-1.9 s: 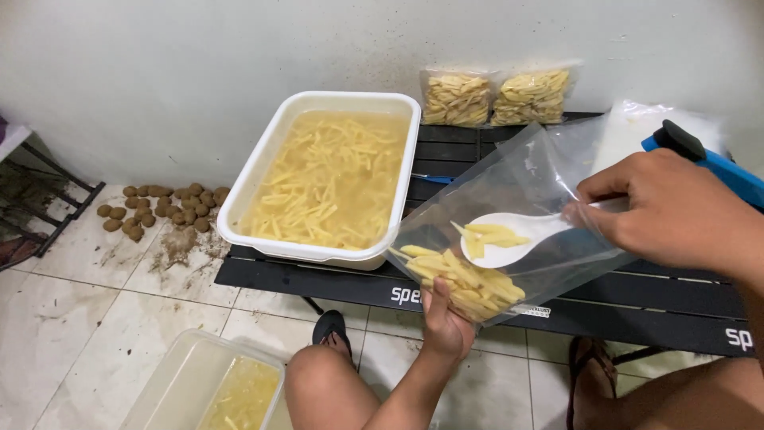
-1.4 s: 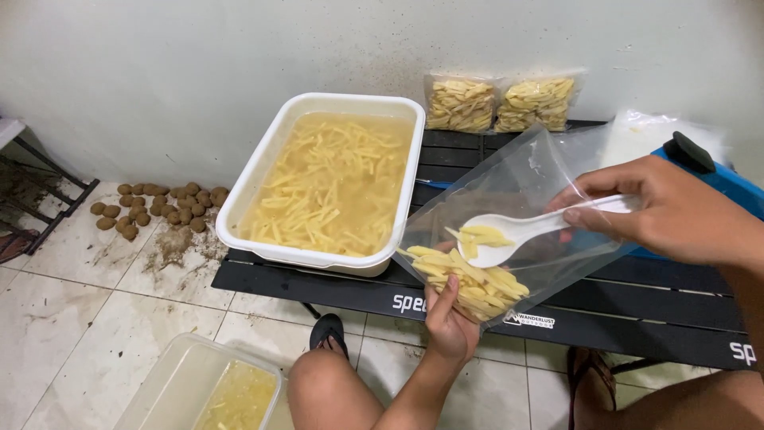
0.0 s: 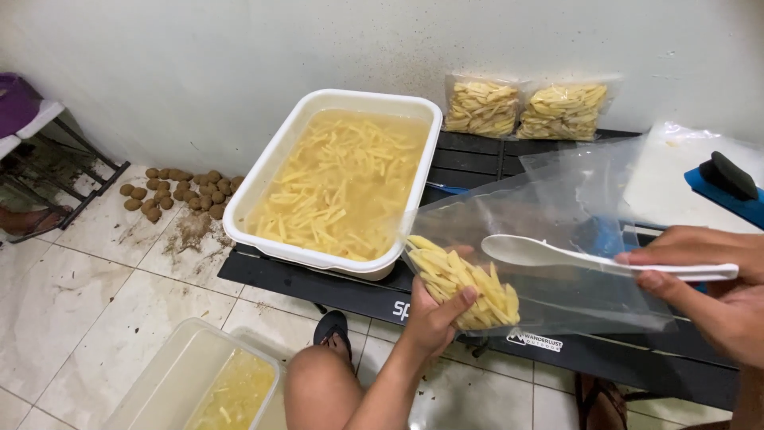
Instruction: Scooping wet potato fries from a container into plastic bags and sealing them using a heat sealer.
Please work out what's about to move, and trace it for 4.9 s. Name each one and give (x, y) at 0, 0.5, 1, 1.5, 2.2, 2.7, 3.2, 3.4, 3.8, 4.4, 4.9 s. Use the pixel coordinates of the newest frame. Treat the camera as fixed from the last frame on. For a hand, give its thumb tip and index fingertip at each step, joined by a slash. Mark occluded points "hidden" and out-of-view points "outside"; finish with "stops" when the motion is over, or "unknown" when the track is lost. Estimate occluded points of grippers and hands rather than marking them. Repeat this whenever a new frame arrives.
white plastic spoon: (579, 259) (581, 273) (569, 291) (579, 290) (577, 304) (598, 271) (624, 212) (586, 212) (416, 141) (397, 162) (384, 176)
clear plastic bag partly filled with fries: (525, 263) (549, 287) (547, 282) (542, 285) (526, 280) (515, 265) (315, 228) (233, 211) (188, 212) (183, 226) (170, 238)
left hand: (474, 290)/(471, 253) (443, 269)/(477, 241) (477, 304)/(479, 258) (490, 318)/(478, 263) (485, 316)/(466, 256) (472, 309)/(450, 248) (313, 284)/(277, 238) (250, 278)/(218, 245) (224, 281)/(213, 251) (192, 304)/(230, 251) (184, 299)/(218, 254)
right hand: (637, 273)/(616, 253) (627, 294)/(626, 275) (632, 309)/(612, 288) (649, 310)/(627, 290) (642, 326)/(610, 302) (702, 290)/(675, 274) (684, 236)/(669, 219) (637, 242)/(625, 222) (461, 173)/(443, 166) (418, 128)/(411, 133) (386, 165)/(398, 170)

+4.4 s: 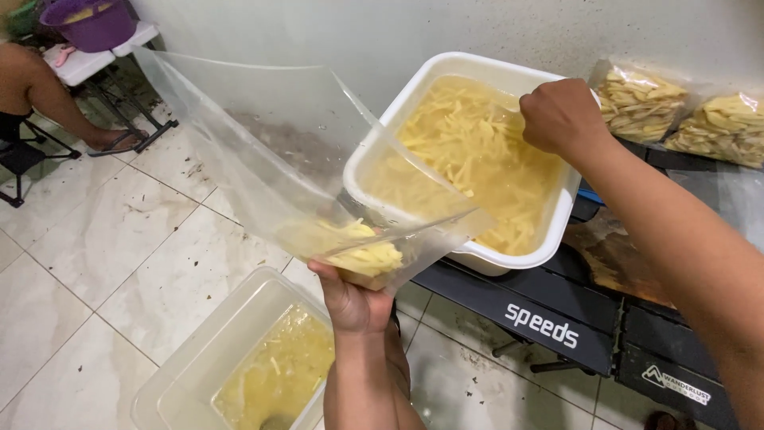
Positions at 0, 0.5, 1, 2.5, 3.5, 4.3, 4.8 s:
white plastic spoon: (535, 153) (508, 166) (510, 188) (510, 193) (483, 183) (511, 178) (458, 182)
clear plastic bag partly filled with fries: (310, 179) (292, 189) (288, 192) (294, 186) (295, 183) (301, 184) (278, 184)
left hand: (312, 265)/(345, 216) (306, 259)/(326, 216) (304, 256)/(330, 209) (296, 245)/(328, 208) (296, 237)/(327, 207) (300, 236)/(326, 212) (294, 243)/(324, 215)
right hand: (555, 119)/(549, 124) (517, 154)/(525, 162) (540, 159)/(536, 164) (547, 171)/(545, 176) (510, 170)/(505, 186) (541, 162)/(541, 165) (490, 166)/(500, 175)

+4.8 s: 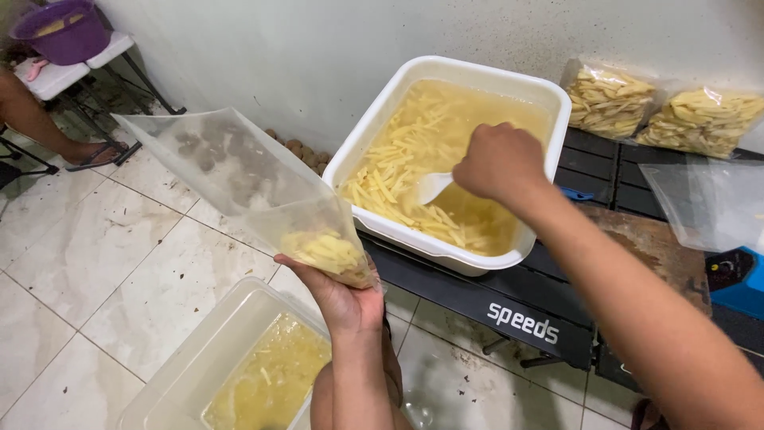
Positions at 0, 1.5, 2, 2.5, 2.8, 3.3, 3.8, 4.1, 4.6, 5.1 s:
white plastic spoon: (439, 183) (493, 193) (500, 207) (474, 198) (481, 193) (491, 201) (506, 216) (507, 220) (500, 213) (476, 212)
clear plastic bag partly filled with fries: (257, 193) (260, 197) (265, 196) (268, 194) (268, 191) (269, 192) (274, 193) (278, 191) (307, 188) (324, 182)
left hand: (274, 252)/(306, 222) (280, 260)/(303, 227) (281, 252)/(311, 228) (281, 248)/(313, 229) (283, 245)/(313, 225) (288, 254)/(310, 221) (291, 253)/(313, 218) (295, 252)/(314, 217) (300, 241)/(322, 213) (309, 228)/(335, 212)
right hand: (469, 166)/(480, 174) (511, 167)/(517, 174) (522, 184)/(530, 188) (504, 180)/(499, 189) (519, 173)/(514, 185) (525, 178)/(521, 188) (537, 191)/(535, 197) (538, 198)/(542, 207) (531, 191)/(532, 201) (507, 196)/(509, 202)

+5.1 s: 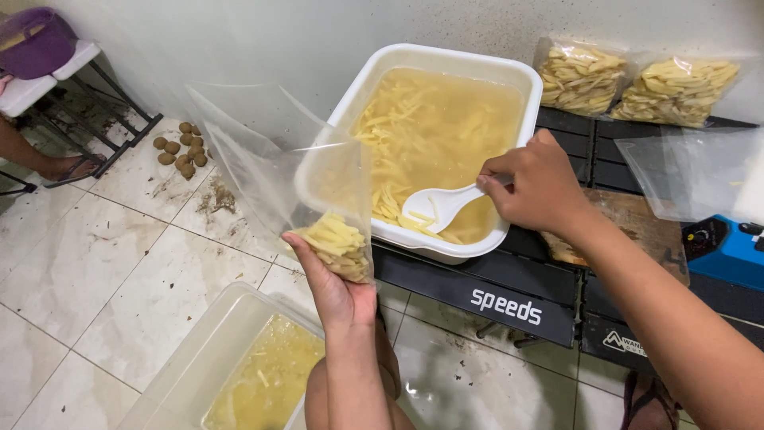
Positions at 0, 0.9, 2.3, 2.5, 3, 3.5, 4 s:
white plastic spoon: (454, 201) (427, 196) (474, 207) (477, 206) (488, 215) (492, 210) (496, 221)
left hand: (280, 230)/(311, 211) (270, 236)/(301, 215) (281, 247)/(312, 217) (283, 247)/(313, 217) (287, 246)/(319, 218) (288, 247)/(319, 220) (293, 248)/(324, 219)
right hand: (483, 182)/(485, 187) (446, 186)/(450, 199) (491, 185)/(494, 187) (495, 186)/(494, 187) (514, 193)/(515, 201) (520, 190)/(519, 198) (526, 207)/(532, 218)

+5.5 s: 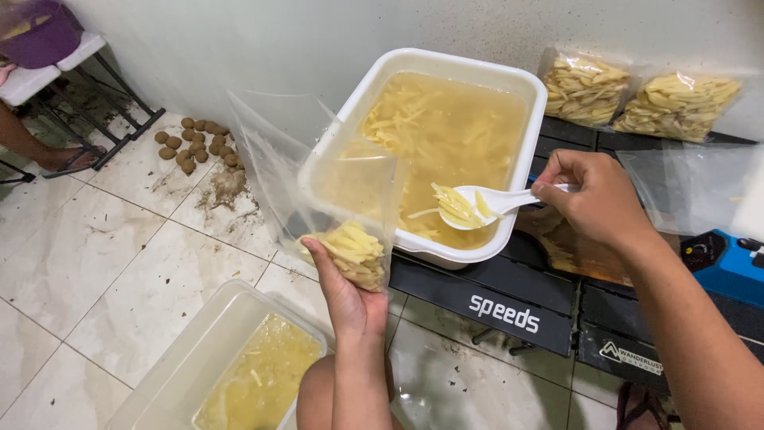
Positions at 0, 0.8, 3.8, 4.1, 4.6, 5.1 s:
white plastic spoon: (501, 202) (496, 218) outside (752, 326) (710, 315) (700, 314)
clear plastic bag partly filled with fries: (325, 189) (335, 189) (617, 314) (635, 317) (648, 311) (658, 318)
left hand: (305, 245)/(336, 219) (313, 243)/(342, 219) (526, 300)/(489, 279) (532, 299)/(501, 279) (562, 304)/(529, 275) (582, 320)/(546, 283)
right hand: (538, 187)/(544, 195) (527, 203)/(534, 207) outside outside outside/(752, 306) (733, 325)/(728, 289)

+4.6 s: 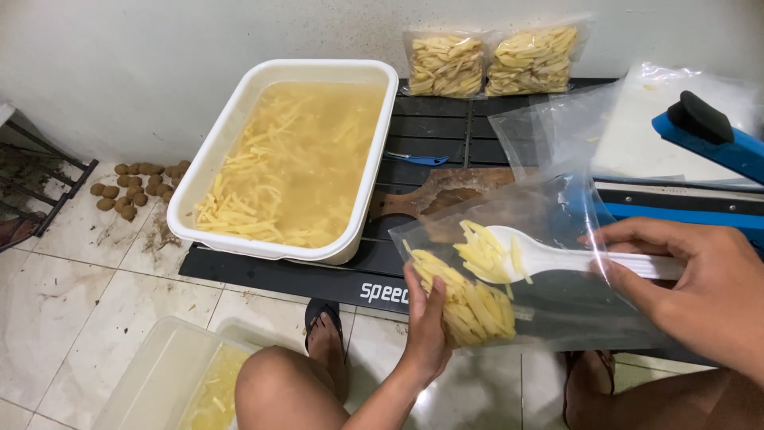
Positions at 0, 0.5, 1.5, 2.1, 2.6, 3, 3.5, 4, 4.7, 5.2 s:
white plastic spoon: (555, 259) (536, 261) (527, 265) (521, 276) (587, 269) (550, 256) (569, 258) (575, 282) (567, 272) (554, 269)
clear plastic bag partly filled with fries: (519, 265) (525, 270) (524, 283) (517, 284) (505, 263) (520, 267) (523, 265) (513, 263) (525, 268) (527, 268)
left hand: (437, 277)/(423, 253) (455, 288)/(435, 259) (445, 285)/(445, 257) (437, 284)/(427, 266) (425, 278)/(424, 247) (441, 281)/(439, 246) (438, 271)/(463, 260) (430, 271)/(453, 255) (461, 286)/(463, 266) (463, 288)/(467, 268)
right hand: (595, 265)/(587, 242) (557, 267)/(557, 233) (559, 284)/(544, 264) (551, 306)/(537, 281) (629, 275)/(615, 266) (596, 251)/(581, 243) (615, 268)/(602, 253) (632, 289)/(600, 280) (613, 270)/(593, 258) (608, 279)/(581, 260)

